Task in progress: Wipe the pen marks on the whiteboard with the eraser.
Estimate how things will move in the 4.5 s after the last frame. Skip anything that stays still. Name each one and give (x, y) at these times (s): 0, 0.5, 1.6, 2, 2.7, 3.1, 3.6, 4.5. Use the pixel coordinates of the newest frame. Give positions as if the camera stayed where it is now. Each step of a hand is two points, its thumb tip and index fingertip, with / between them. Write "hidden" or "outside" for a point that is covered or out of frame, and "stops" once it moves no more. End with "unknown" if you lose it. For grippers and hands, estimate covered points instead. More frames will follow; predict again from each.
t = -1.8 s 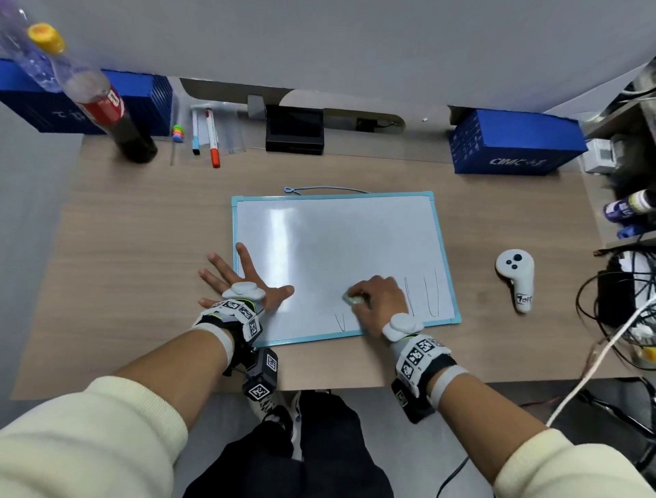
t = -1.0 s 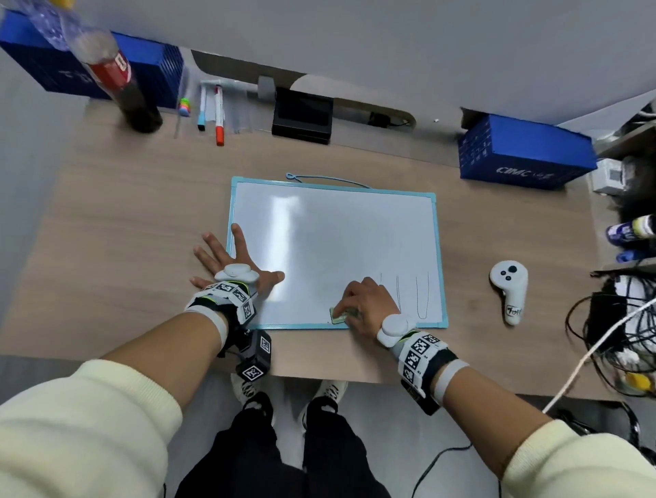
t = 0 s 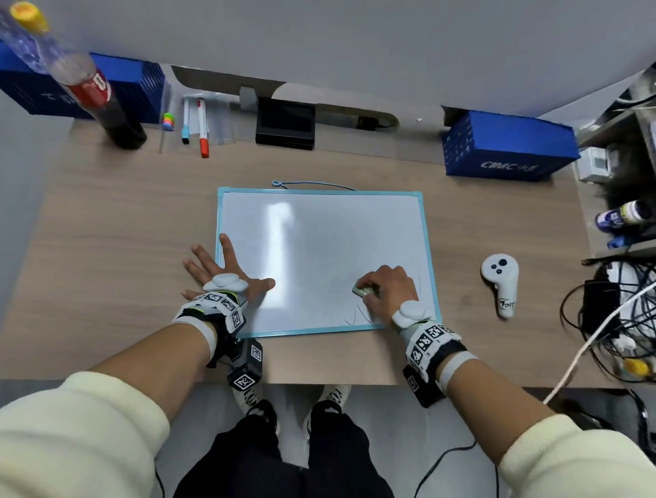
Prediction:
small green eraser: (362, 291) (357, 293) (380, 316) (360, 314) (388, 302) (395, 297) (392, 313) (402, 301)
left hand: (277, 284)/(225, 235) (278, 283)/(234, 236) (307, 293)/(254, 254) (308, 294)/(256, 254) (308, 293)/(255, 253) (307, 294)/(252, 254) (308, 292)/(252, 253) (339, 277)/(284, 234)
right hand: (366, 295)/(358, 287) (361, 296)/(353, 290) (386, 318)/(375, 316) (368, 315)/(357, 315) (392, 305)/(383, 298) (394, 298)/(390, 292) (399, 317)/(390, 316) (406, 309)/(399, 296)

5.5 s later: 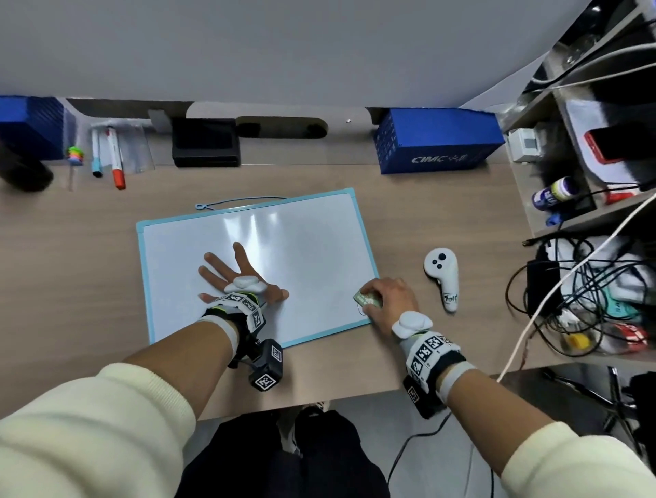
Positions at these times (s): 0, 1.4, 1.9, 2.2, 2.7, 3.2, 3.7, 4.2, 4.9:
small green eraser: (364, 299) (350, 259) (339, 282) (356, 288) (320, 277) (280, 269) (209, 290) (329, 243) (244, 240)
right hand: (365, 307)/(363, 293) (351, 266)/(347, 256) (340, 291)/(338, 280) (358, 295)/(355, 285) (317, 285)/(315, 274) (275, 275)/(273, 267) (200, 292)/(197, 288) (323, 247)/(324, 239) (241, 237)/(234, 234)

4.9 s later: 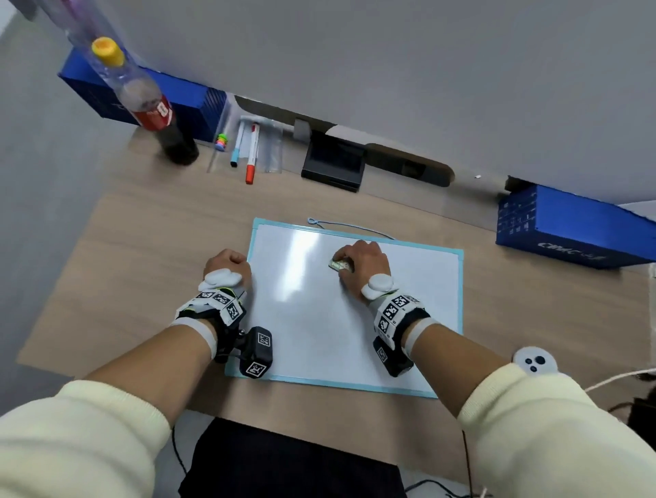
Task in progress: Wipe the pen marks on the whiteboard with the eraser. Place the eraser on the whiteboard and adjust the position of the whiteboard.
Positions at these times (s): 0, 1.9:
blue-framed whiteboard: (351, 306) (356, 278)
small green eraser: (338, 265) (284, 198)
left hand: (240, 266)/(248, 259) (282, 228)/(260, 225)
right hand: (342, 268)/(337, 261) (449, 280)/(471, 285)

